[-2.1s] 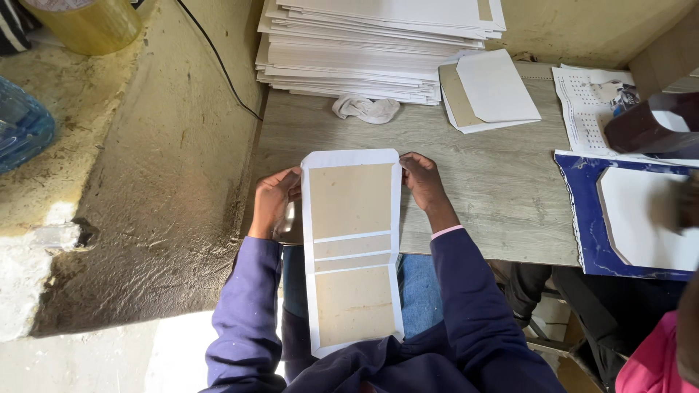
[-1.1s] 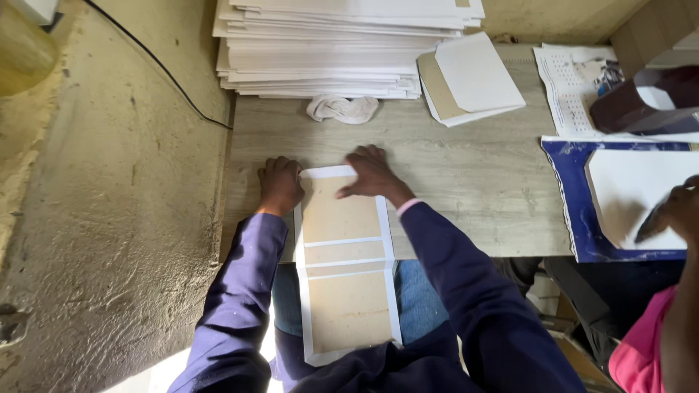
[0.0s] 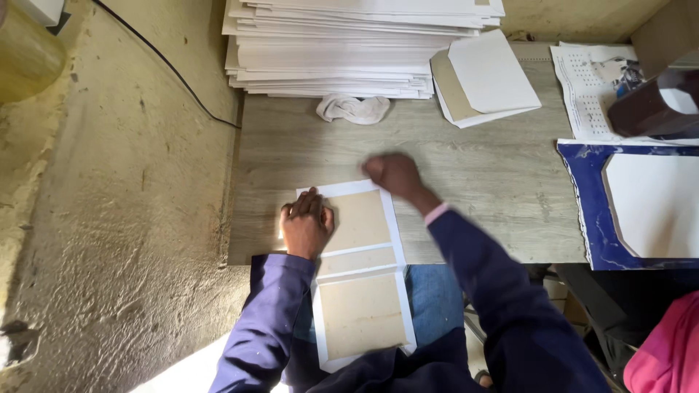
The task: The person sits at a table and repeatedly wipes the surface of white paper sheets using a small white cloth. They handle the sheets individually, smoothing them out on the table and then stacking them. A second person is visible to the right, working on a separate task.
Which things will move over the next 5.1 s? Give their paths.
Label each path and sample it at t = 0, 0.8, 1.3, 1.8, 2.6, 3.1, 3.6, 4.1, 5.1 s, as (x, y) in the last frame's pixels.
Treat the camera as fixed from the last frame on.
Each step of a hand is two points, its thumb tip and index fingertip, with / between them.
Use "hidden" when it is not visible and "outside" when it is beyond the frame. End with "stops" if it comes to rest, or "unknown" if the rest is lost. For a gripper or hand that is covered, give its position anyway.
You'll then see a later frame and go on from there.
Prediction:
white paper cover with cardboard panels: (356, 263) (355, 267) (368, 272) (396, 240) (388, 254) (386, 256) (387, 260) (383, 255) (382, 257)
small white cloth: (353, 108) (376, 120) stops
left hand: (322, 208)/(322, 196) (298, 206)/(310, 199) (275, 205)/(286, 197) (281, 201)/(305, 178) (332, 172)/(332, 170) (329, 175)/(326, 169) (324, 190)/(330, 178) (324, 173)/(329, 169) (343, 198)/(348, 186)
right hand: (364, 168)/(369, 167) (375, 144)/(381, 119) (328, 356)/(338, 348) (487, 154)/(480, 160) (434, 165)/(436, 161) (434, 166)/(430, 166) (435, 168)/(433, 173) (413, 163)/(407, 160) (366, 198)/(392, 174)

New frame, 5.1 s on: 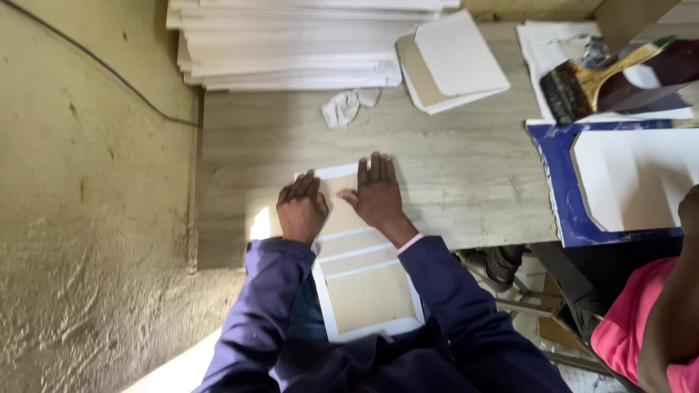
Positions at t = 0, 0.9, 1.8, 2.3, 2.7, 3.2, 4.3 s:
white paper cover with cardboard panels: (358, 249) (361, 250) (359, 250) (358, 251) (380, 256) (379, 264) (339, 185)
small white cloth: (347, 106) (347, 106) (357, 139) (345, 145) (424, 152) (418, 170) (393, 182)
left hand: (315, 192)/(319, 179) (320, 189)/(328, 172) (316, 190)/(323, 182) (325, 214)/(327, 206) (329, 274)/(337, 272) (344, 239)/(346, 224) (347, 196)/(318, 172)
right hand: (338, 191)/(364, 164) (346, 154)/(355, 154) (344, 171)/(346, 166) (337, 176)/(341, 169) (410, 189)/(413, 181) (413, 194)/(411, 188) (365, 209)/(367, 207)

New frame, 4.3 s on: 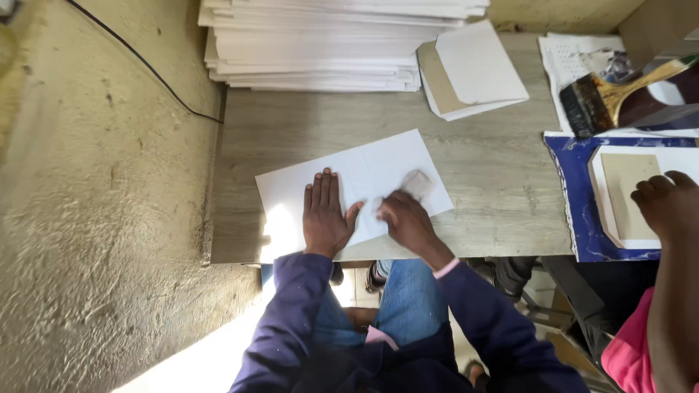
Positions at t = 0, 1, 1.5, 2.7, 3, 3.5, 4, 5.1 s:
white paper cover with cardboard panels: (355, 190) (354, 198) (356, 216) (356, 205) stops
small white cloth: (407, 190) (389, 179) (382, 151) (413, 155) (398, 205) (400, 211) (418, 148) (416, 167)
left hand: (362, 202)/(335, 177) (333, 193)/(311, 175) (321, 203)/(315, 177) (330, 202)/(300, 181) (337, 204)/(301, 180) (337, 207)/(305, 181) (391, 240)/(385, 203) (321, 244)/(331, 213)
right hand: (379, 216)/(381, 214) (362, 203)/(362, 205) (345, 168)/(345, 167) (391, 174)/(391, 170) (367, 233)/(374, 230) (375, 241)/(377, 239) (372, 151)/(380, 147) (395, 194)/(391, 186)

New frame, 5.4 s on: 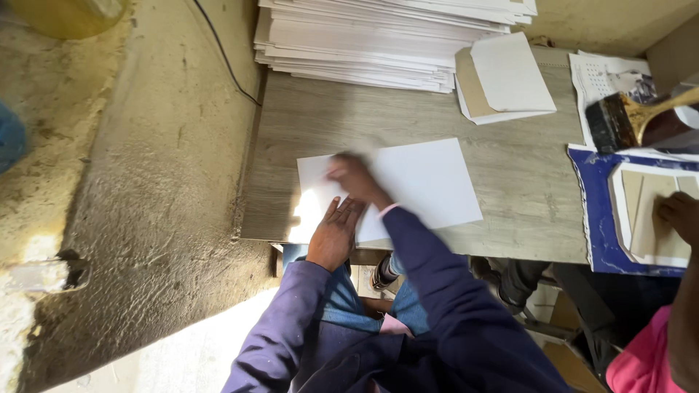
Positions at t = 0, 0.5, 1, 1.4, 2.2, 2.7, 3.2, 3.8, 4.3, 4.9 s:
white paper cover with cardboard panels: (389, 191) (386, 196) (390, 193) (389, 189) (388, 185) (389, 186) (388, 187) (396, 186) (396, 213) outside
small white cloth: (356, 155) (490, 168) (363, 187) (385, 167) (367, 206) (389, 190) (417, 132) (368, 212) (249, 183) (296, 194)
left hand: (352, 230)/(362, 206) (337, 207)/(323, 177) (327, 186)/(322, 165) (325, 187)/(318, 165) (335, 194)/(324, 167) (336, 196)/(326, 168) (340, 197)/(325, 169) (381, 227)/(376, 190) (247, 176)/(247, 170) (292, 198)/(293, 191)
right hand: (330, 175)/(328, 176) (454, 170)/(465, 171) (332, 214)/(336, 210) (349, 186)/(356, 187) (333, 235)/(343, 235) (373, 217)/(372, 218) (398, 143)/(396, 145) (398, 202)/(367, 211) (361, 270)/(358, 237) outside/(637, 7)

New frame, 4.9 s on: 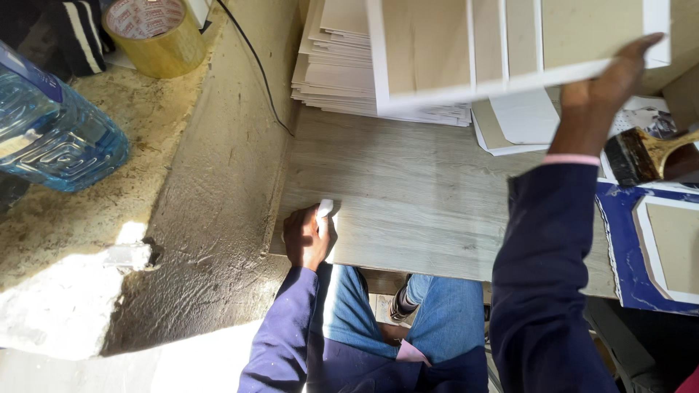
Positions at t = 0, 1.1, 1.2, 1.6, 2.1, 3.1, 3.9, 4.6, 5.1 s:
white paper cover with cardboard panels: (513, 33) (425, 36) stops
small white cloth: (324, 213) (317, 221) (316, 216) (418, 141) stops
white paper cover with cardboard panels: (516, 122) (520, 120) (519, 125) (505, 227) (447, 291) (439, 256) (397, 241) stops
left hand: (321, 216)/(322, 209) (319, 216)/(323, 205) (319, 213)/(321, 207) (418, 175)/(396, 105) (398, 289)/(400, 280) (403, 255)/(404, 224) (328, 198)/(328, 190) (369, 192)/(354, 185) (391, 209)/(393, 197)
right hand: (666, 36)/(643, 47) (548, 127)/(563, 145) (550, 138)/(556, 149) (546, 249)/(542, 254) (500, 311)/(486, 299) (510, 250)/(455, 246) (474, 204)/(472, 201) (416, 200)/(424, 188) (404, 206)/(403, 195)

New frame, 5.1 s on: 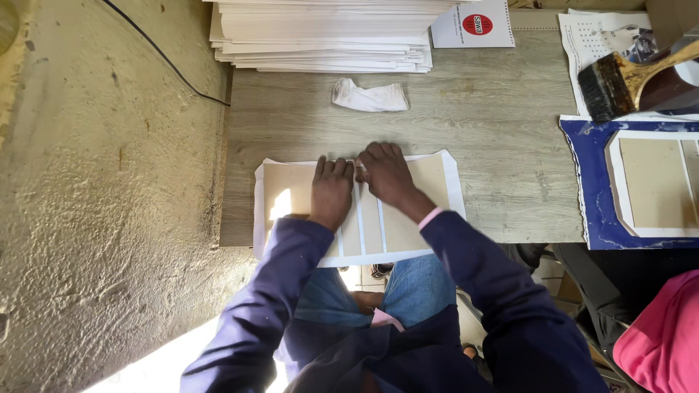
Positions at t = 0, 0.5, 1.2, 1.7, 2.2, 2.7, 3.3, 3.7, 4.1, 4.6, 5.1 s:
small white cloth: (369, 96) (369, 96) (369, 96) (368, 98) (303, 151) (390, 152) (340, 86) stops
white paper cover with cardboard panels: (358, 210) (359, 211) (359, 211) (361, 212) (360, 213) (358, 212) (365, 244) (369, 259) (403, 219) (352, 198) (347, 204)
left hand: (350, 179)/(351, 166) (323, 187)/(308, 163) (303, 183)/(283, 170) (308, 184)/(310, 166) (304, 184)/(308, 170) (303, 184)/(305, 170) (288, 280)/(297, 269) (327, 221)/(317, 216) (360, 288)/(351, 255) (273, 161)/(270, 154) (341, 165)/(338, 164)
right hand: (362, 174)/(361, 162) (362, 178)/(369, 160) (393, 175)/(421, 153) (380, 115)/(385, 106) (315, 159)/(321, 149) (393, 159)/(405, 150) (387, 180)/(399, 186) (329, 230)/(304, 185) (426, 146)/(412, 128) (421, 155)/(422, 142) (346, 174)/(351, 149)

